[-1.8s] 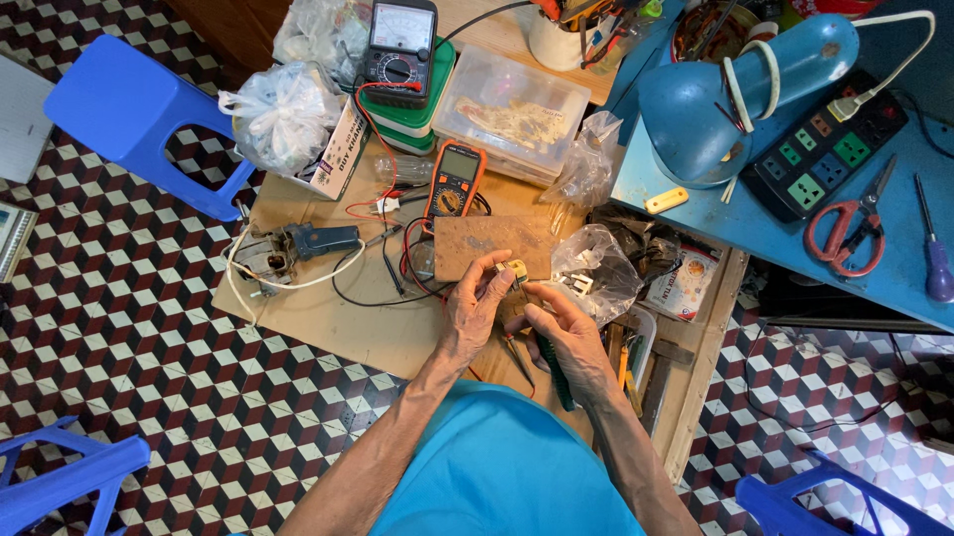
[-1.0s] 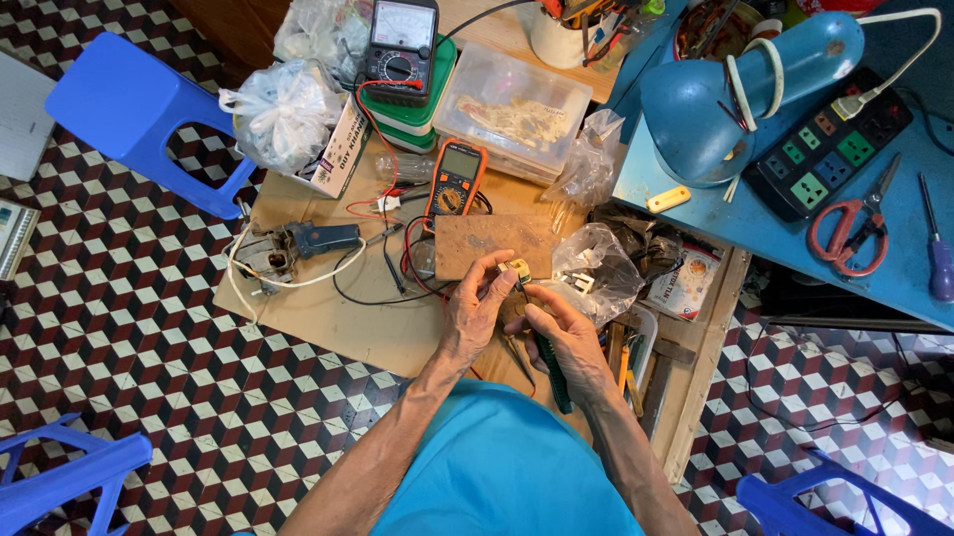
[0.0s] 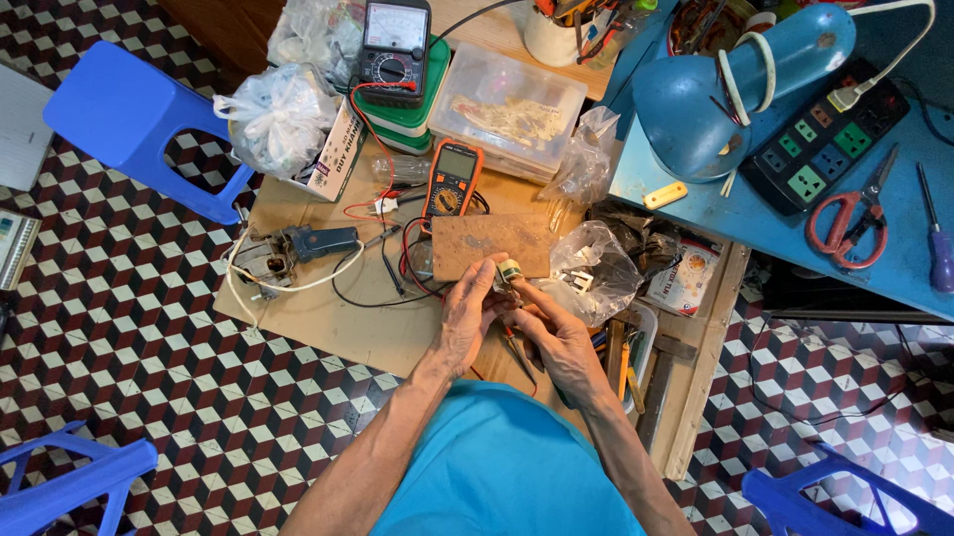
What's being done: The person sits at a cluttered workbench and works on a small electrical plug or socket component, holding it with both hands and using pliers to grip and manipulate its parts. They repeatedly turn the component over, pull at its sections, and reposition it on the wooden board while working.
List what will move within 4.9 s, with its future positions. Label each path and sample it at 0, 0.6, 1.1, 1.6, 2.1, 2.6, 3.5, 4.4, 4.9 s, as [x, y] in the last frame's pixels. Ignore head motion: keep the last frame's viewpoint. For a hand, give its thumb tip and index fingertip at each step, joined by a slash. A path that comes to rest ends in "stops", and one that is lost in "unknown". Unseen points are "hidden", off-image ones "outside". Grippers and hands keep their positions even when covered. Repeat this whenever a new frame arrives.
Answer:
small yellow-taped transformer: [508, 274] [509, 277] [496, 271] [510, 251] [504, 226] [523, 223] [535, 237] stops
green-handled utility knife: [541, 354] [549, 366] [598, 353] [546, 339] [529, 333] [537, 285] [546, 303] [545, 312] [539, 310]
left hand: [485, 266]/[505, 259] [509, 282]/[513, 269] [480, 262]/[496, 268] [484, 232]/[514, 242] [487, 214]/[517, 221] [507, 212]/[528, 211] [529, 252]/[528, 223] [523, 255]/[527, 223] [521, 257]/[525, 225]
right hand: [524, 317]/[520, 283] [536, 317]/[526, 293] [607, 300]/[597, 282] [551, 290]/[546, 264] [543, 285]/[537, 270] [534, 270]/[554, 235] [556, 254]/[546, 235] [550, 266]/[540, 246] [544, 266]/[534, 247]

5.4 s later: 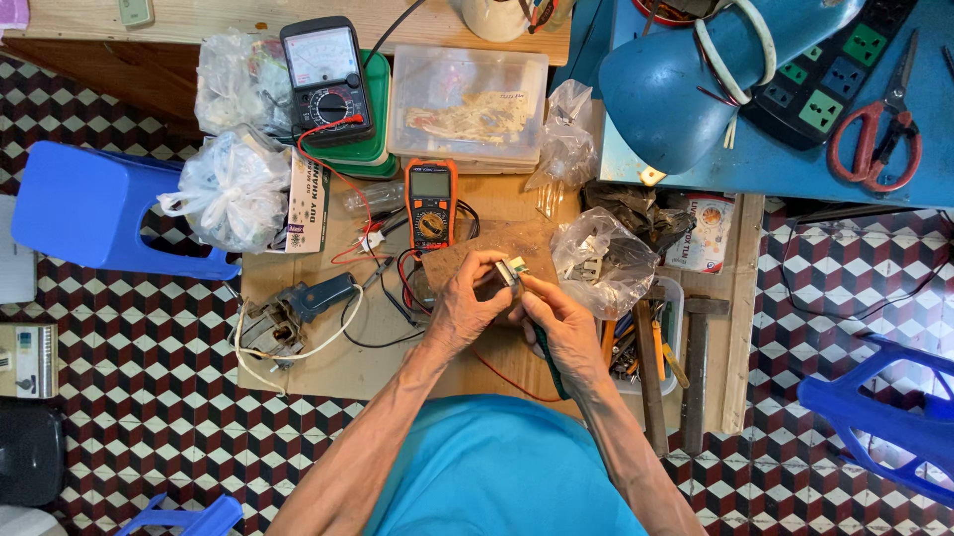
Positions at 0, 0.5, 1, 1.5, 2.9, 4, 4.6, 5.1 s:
small yellow-taped transformer: [510, 271] [514, 276] [517, 276] [513, 271] [513, 274] [515, 274] [540, 260] [568, 232]
green-handled utility knife: [543, 342] [534, 338] [539, 325] hidden hidden [577, 355] hidden hidden
left hand: [509, 293]/[501, 260] [510, 295]/[503, 265] [513, 289]/[506, 264] [510, 286]/[503, 261] [511, 289]/[506, 264] [519, 292]/[504, 257] [533, 265]/[531, 249] [552, 239]/[562, 226]
right hand: [530, 301]/[521, 282] [528, 311]/[522, 287] [524, 316]/[537, 273] [527, 306]/[523, 270] [525, 305]/[523, 265] [568, 310]/[559, 294] unknown

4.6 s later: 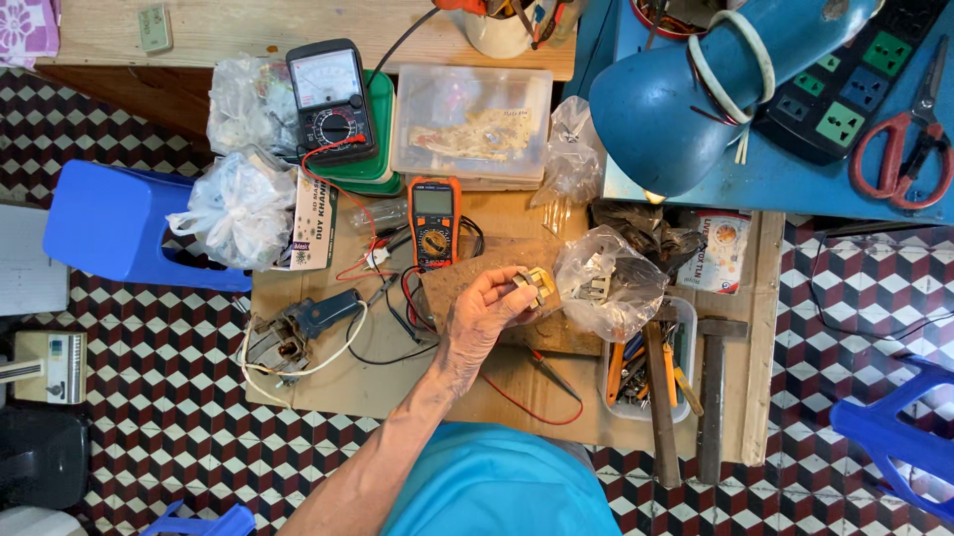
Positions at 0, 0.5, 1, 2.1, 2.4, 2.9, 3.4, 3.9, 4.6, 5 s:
small yellow-taped transformer: [534, 284] [562, 256] [586, 237] [577, 234] [577, 234] [578, 240] [547, 261] [513, 291] [510, 296] [514, 308]
green-handled utility knife: hidden hidden [627, 324] [607, 315] [607, 317] [604, 326] [576, 344] [536, 359] [524, 359] [531, 370]
left hand: [525, 290]/[525, 272] [543, 264]/[558, 249] [574, 245]/[577, 217] [576, 251]/[577, 216] [576, 254]/[576, 218] [577, 264]/[576, 224] [549, 288]/[546, 246] [509, 312]/[511, 276] [503, 318]/[506, 283] [509, 326]/[509, 288]

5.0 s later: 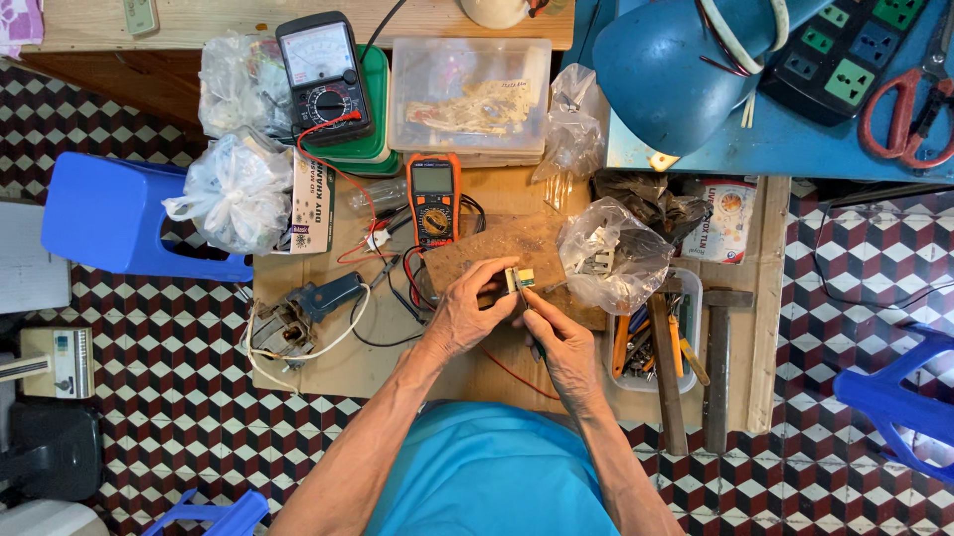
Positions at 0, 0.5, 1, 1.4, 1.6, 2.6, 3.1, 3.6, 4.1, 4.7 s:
small yellow-taped transformer: [519, 278] [521, 290] [545, 274] [546, 257] [540, 251] [540, 262] [520, 256] [514, 254] [510, 263] [509, 264]
green-handled utility knife: [537, 341] [566, 355] [566, 341] [568, 327] [571, 329] [567, 331] [560, 338] [538, 339] stops
left hand: [513, 297]/[513, 259] [517, 312]/[513, 273] [538, 298]/[535, 255] [541, 280]/[537, 240] [533, 273]/[532, 236] [529, 284]/[534, 240] [502, 257]/[519, 238] [495, 254]/[505, 242] [509, 283]/[505, 247] [506, 282]/[505, 251]
right hand: [529, 317]/[524, 293] [576, 307]/[560, 286] [574, 295]/[560, 279] [577, 278]/[562, 264] [584, 276]/[564, 256] [582, 275]/[555, 263] [570, 285]/[554, 265] [533, 293]/[520, 266] stops

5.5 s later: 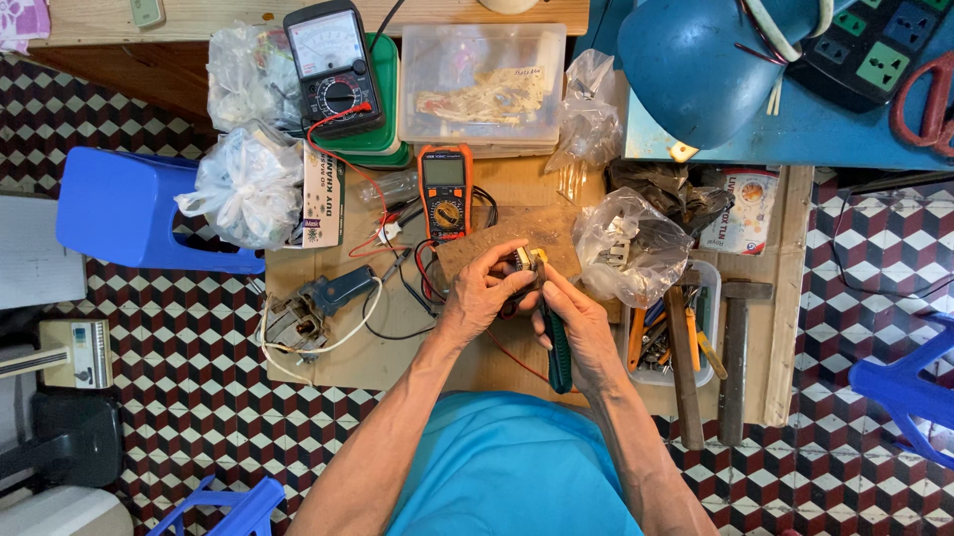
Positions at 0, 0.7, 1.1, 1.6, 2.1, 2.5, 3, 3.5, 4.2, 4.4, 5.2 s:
small yellow-taped transformer: [529, 261] [534, 261] [536, 264] [520, 265] [521, 285] [520, 280] [514, 275] [511, 270] [503, 269] stops
wooden-handled hammer: [681, 354] [681, 354] [681, 354] [687, 338] [684, 346] [690, 368] [673, 386] [587, 324] [556, 314] [558, 304] [547, 303]
left hand: [528, 277]/[524, 242] [533, 279]/[527, 246] [535, 279]/[526, 245] [529, 281]/[521, 249] [525, 312]/[530, 262] [524, 307]/[527, 255] [519, 296]/[512, 256] [519, 286]/[504, 254] [516, 282]/[499, 253] [507, 286]/[490, 257] [508, 278]/[495, 255]
right hand: [552, 287]/[538, 262] [557, 289]/[543, 266] [566, 302]/[559, 279] [669, 346]/[694, 328] [676, 350]/[675, 344] [667, 381]/[667, 389] [633, 391]/[645, 390] [563, 350]/[573, 328] [540, 339]/[548, 310] [538, 332]/[548, 302] [531, 331]/[539, 291]

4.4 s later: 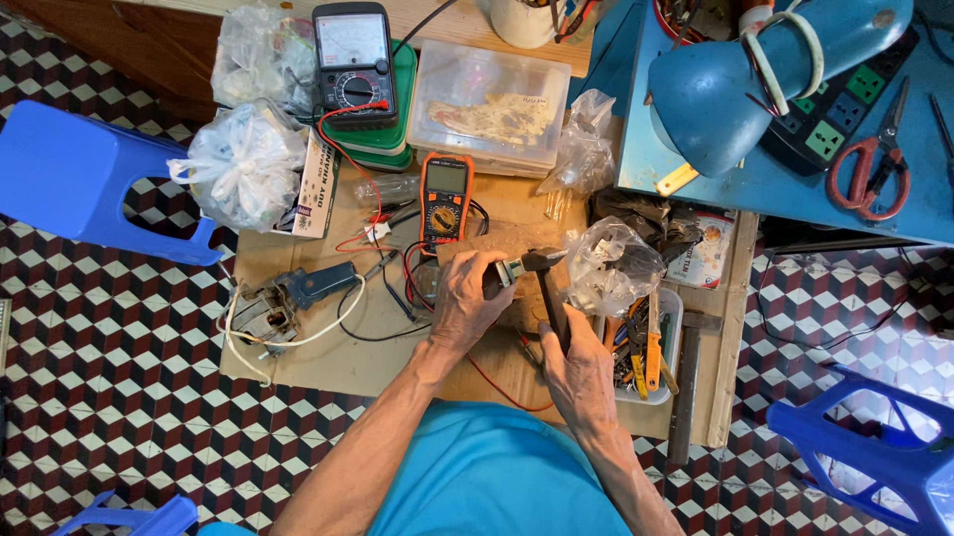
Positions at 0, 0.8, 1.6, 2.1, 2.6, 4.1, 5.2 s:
wooden-handled hammer: [555, 310] [539, 307] [545, 313] [554, 321] [533, 317] [547, 316] [552, 323]

